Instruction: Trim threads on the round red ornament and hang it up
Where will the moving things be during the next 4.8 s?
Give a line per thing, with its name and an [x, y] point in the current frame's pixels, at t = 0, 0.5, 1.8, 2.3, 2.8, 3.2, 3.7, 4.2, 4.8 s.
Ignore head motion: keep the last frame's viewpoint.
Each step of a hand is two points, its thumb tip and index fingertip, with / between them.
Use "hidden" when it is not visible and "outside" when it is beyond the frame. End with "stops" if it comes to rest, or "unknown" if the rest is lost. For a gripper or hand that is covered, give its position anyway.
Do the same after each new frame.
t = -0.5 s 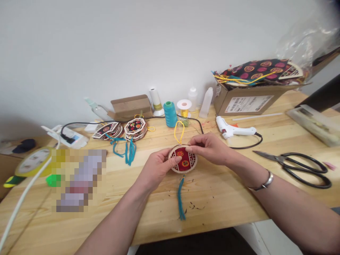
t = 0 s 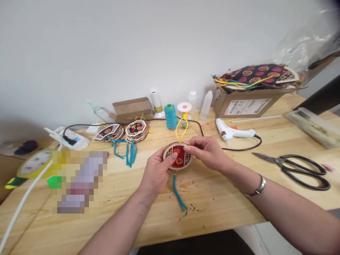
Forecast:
round red ornament with yellow loop and teal tassel: [178, 157] [171, 158] [158, 150] [159, 151] [160, 153] [160, 152] [164, 153] [166, 154] [167, 156]
large black-handled scissors: [287, 165] [287, 165] [282, 164] [281, 163] [281, 147] [192, 140] [193, 146] [194, 148] [195, 150]
left hand: [179, 153]/[177, 144] [172, 150]/[170, 144] [160, 140]/[158, 135] [163, 143]/[161, 139] [163, 146]/[162, 141] [163, 146]/[163, 141] [167, 148]/[167, 143] [169, 150]/[169, 142] [171, 153]/[170, 146]
right hand: [185, 148]/[186, 153] [177, 149]/[180, 154] [302, 164]/[294, 162] [295, 168]/[286, 162] [259, 153]/[261, 143] [182, 158]/[195, 149] [187, 160]/[204, 152] [190, 163]/[205, 154] [193, 165]/[205, 157]

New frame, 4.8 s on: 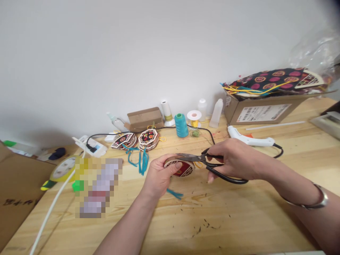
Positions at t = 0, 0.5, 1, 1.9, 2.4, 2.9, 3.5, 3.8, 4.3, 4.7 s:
large black-handled scissors: [208, 161] [210, 160] [211, 160] [211, 158] [212, 156] [211, 158] [211, 159] [211, 159] [211, 152] [215, 149]
right hand: [206, 177]/[219, 168] [210, 177]/[222, 165] [212, 172]/[224, 164] [208, 172]/[220, 160] [211, 164]/[222, 158] [210, 171]/[219, 160] [209, 173]/[220, 160] [210, 171]/[221, 159] [206, 159]/[223, 154] [209, 156]/[219, 148]

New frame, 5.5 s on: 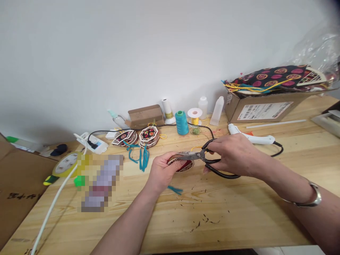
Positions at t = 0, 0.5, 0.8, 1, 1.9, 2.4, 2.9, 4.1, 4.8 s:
round red ornament with yellow loop and teal tassel: [181, 163] [180, 163] [180, 163] [181, 163] [169, 157] [172, 158] [174, 159] [187, 169] [189, 173]
large black-handled scissors: [207, 157] [207, 156] [207, 155] [208, 146] [273, 165] [318, 178] [326, 181] stops
left hand: [187, 160]/[187, 155] [188, 161]/[186, 155] [188, 160]/[187, 155] [187, 160]/[187, 155] [170, 147]/[169, 146] [172, 148]/[172, 147] [174, 150]/[175, 148] [192, 166]/[189, 155] [194, 168]/[193, 164]
right hand: [206, 164]/[219, 157] [205, 160]/[216, 153] [205, 160]/[216, 153] [203, 153]/[216, 147] unknown

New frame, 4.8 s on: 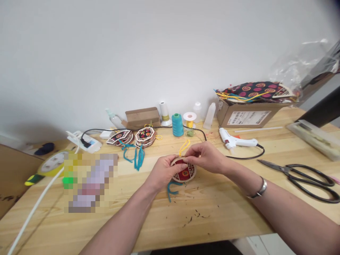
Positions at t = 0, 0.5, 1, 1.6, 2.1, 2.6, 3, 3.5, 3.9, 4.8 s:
round red ornament with yellow loop and teal tassel: [183, 170] [183, 170] [184, 170] [178, 163] [170, 163] stops
large black-handled scissors: [294, 174] [294, 174] [294, 174] [292, 174] [224, 160] [197, 159] stops
left hand: [189, 165]/[187, 162] [184, 159]/[185, 163] [185, 160]/[186, 163] [178, 150]/[179, 154] [169, 151]/[171, 153] [165, 150]/[169, 151] stops
right hand: [184, 159]/[187, 162] [184, 159]/[185, 163] [201, 156]/[197, 155] [295, 179]/[290, 173] [219, 174]/[218, 159] [192, 168]/[201, 165] [192, 169]/[202, 168] [192, 171]/[200, 170] [193, 171]/[201, 171] [194, 169]/[204, 168]

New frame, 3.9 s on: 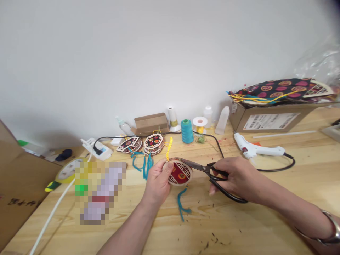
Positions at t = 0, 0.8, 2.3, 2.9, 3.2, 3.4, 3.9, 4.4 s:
round red ornament with yellow loop and teal tassel: [178, 172] [179, 173] [176, 170] [176, 171] [187, 181] [193, 185] [195, 189] [195, 186]
left hand: [174, 161]/[177, 160] [174, 162]/[178, 160] [171, 156]/[173, 157] [172, 156]/[175, 157] [184, 165]/[187, 168] [191, 173]/[195, 174] [196, 178]/[198, 182] [194, 177]/[196, 171]
right hand: [208, 185]/[217, 185] [208, 184]/[221, 182] [215, 170]/[224, 177] [211, 173]/[218, 176] [207, 169]/[205, 170] [201, 182]/[201, 180] [201, 183]/[208, 189] [202, 178]/[211, 186]

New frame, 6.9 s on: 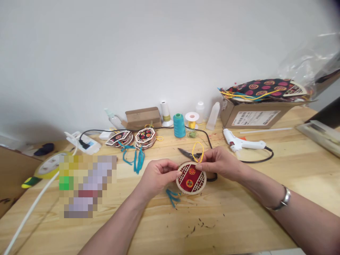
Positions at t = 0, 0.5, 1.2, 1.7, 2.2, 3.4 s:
round red ornament with yellow loop and teal tassel: [191, 178] [188, 171] [186, 165] [185, 164] [184, 164] [177, 162]
left hand: [184, 173]/[180, 170] [181, 164]/[181, 158] [191, 176]/[185, 154] [189, 173]/[184, 154] [188, 170]/[184, 154] [176, 157]/[177, 155]
right hand: [195, 167]/[199, 171] [195, 161]/[199, 166] [196, 156]/[200, 163] [194, 157]/[199, 163] [194, 156]/[199, 164] [196, 154]/[198, 161]

